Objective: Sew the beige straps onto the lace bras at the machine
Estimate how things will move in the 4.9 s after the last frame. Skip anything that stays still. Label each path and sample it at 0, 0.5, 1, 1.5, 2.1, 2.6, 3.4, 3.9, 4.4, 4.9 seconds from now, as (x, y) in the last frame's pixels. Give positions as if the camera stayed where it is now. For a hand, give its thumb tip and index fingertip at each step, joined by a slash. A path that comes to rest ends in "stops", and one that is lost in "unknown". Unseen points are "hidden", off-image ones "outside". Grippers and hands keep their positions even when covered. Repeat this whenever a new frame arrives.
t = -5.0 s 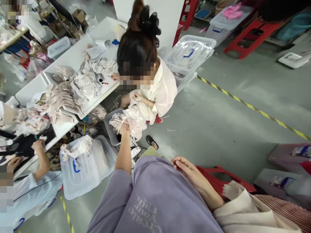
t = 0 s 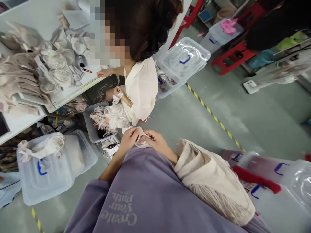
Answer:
pale pink lace bra: (141, 138) (141, 137) (142, 137) (142, 136) (140, 150) (161, 177) (158, 219) outside outside (111, 217)
bundle of beige garments with straps: (214, 181) (214, 180) (214, 177) (215, 175) (216, 150) (219, 142) (223, 192) outside outside (170, 214)
left hand: (140, 129)/(139, 136) (140, 129)/(138, 138) (140, 128)/(139, 137) (140, 128)/(138, 138) (136, 141)/(140, 151) (143, 169)/(150, 176) (148, 220)/(155, 223) outside outside (99, 206)/(103, 212)
right hand: (143, 135)/(142, 138) (143, 136)/(143, 140) (143, 136)/(144, 140) (142, 135)/(143, 140) (142, 147)/(144, 151) (155, 174)/(157, 172) (156, 231)/(159, 222) outside outside (100, 218)/(105, 217)

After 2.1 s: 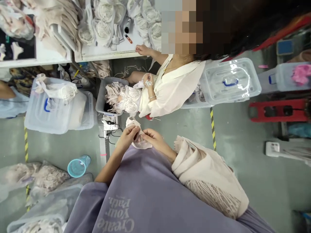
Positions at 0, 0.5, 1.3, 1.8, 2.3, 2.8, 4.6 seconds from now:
pale pink lace bra: (139, 136) (143, 166) (122, 193) (100, 220) (85, 192) (86, 170) (102, 144)
bundle of beige garments with straps: (210, 175) (216, 170) (189, 207) outside (128, 209) (133, 196) (102, 215)
left hand: (139, 127)/(137, 137) (132, 152)/(134, 160) (113, 189)/(117, 194) (91, 204)/(94, 211) (76, 184)/(78, 191) (81, 157)/(82, 164) (96, 140)/(96, 139)
right hand: (142, 134)/(141, 139) (140, 161)/(142, 161) (116, 199)/(121, 196) (92, 220)/(97, 217) (75, 194)/(78, 196) (79, 166)/(82, 168) (106, 148)/(107, 149)

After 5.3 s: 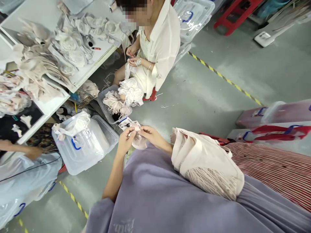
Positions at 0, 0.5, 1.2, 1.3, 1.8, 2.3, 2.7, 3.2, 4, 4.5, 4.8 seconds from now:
pale pink lace bra: (138, 138) (139, 142) (140, 140) (140, 140) (129, 164) outside hidden hidden hidden hidden hidden
bundle of beige garments with straps: (207, 163) (206, 163) (205, 158) (206, 155) (191, 150) outside hidden hidden hidden hidden hidden
left hand: (135, 132)/(136, 130) (134, 131)/(135, 132) (134, 129)/(135, 132) (133, 129)/(134, 131) (116, 158)/(121, 164) outside unknown
right hand: (138, 131)/(139, 135) (138, 131)/(139, 134) (137, 130)/(136, 132) (136, 130)/(135, 132) (123, 163)/(126, 163) outside unknown

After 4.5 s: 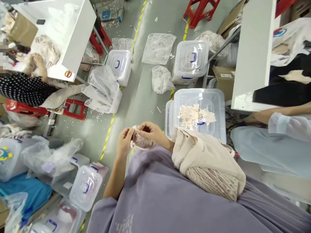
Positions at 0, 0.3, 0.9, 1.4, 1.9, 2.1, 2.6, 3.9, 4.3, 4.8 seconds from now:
pale pink lace bra: (142, 139) (141, 130) (146, 121) (134, 111) (139, 89) (138, 61) outside hidden hidden hidden
bundle of beige garments with straps: (208, 164) (202, 168) (200, 166) (194, 159) (196, 128) (187, 102) outside hidden hidden hidden
left hand: (133, 128)/(134, 134) (135, 117)/(135, 124) (143, 101)/(139, 110) (122, 92)/(119, 99) (123, 71)/(121, 78) (129, 42)/(129, 52) outside unknown
right hand: (138, 132)/(140, 131) (141, 125)/(140, 125) (150, 116)/(149, 116) (153, 113)/(152, 116) (162, 90)/(160, 90) (156, 64)/(156, 57) outside unknown

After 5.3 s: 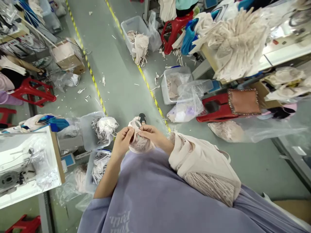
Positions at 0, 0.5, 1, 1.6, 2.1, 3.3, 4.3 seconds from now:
pale pink lace bra: (139, 138) (137, 156) (131, 165) (137, 172) (144, 205) (151, 224) (140, 216)
bundle of beige garments with straps: (204, 168) (201, 167) (197, 167) (196, 164) (192, 164) (187, 167) (181, 158)
left hand: (133, 129)/(134, 137) (123, 146)/(127, 155) (117, 158)/(123, 161) (129, 175)/(130, 173) (137, 215)/(138, 209) outside/(144, 228) outside/(128, 223)
right hand: (138, 132)/(140, 137) (130, 149)/(135, 151) (124, 158)/(126, 157) (128, 164)/(130, 162) (137, 210)/(138, 204) outside/(143, 229) outside/(133, 222)

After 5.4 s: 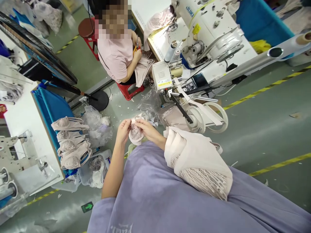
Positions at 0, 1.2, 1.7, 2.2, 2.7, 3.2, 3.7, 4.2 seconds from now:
pale pink lace bra: (136, 133) (133, 128) (139, 125) (133, 123) (135, 122) (135, 127) (134, 129) (135, 135)
bundle of beige garments with straps: (198, 162) (201, 158) (203, 166) (198, 163) (197, 164) (198, 164) (199, 165) (182, 156)
left hand: (131, 120)/(131, 122) (122, 121)/(122, 118) (140, 126)/(139, 119) (139, 134)/(140, 126) (131, 129)/(128, 120) (138, 125)/(133, 116) (137, 128)/(132, 115) (123, 131)/(125, 129)
right hand: (135, 124)/(135, 125) (138, 119)/(138, 119) (140, 119)/(140, 118) (139, 114)/(142, 114) (136, 116)/(137, 116) (138, 115)/(136, 119) (138, 118)/(136, 121) (136, 120)/(136, 123)

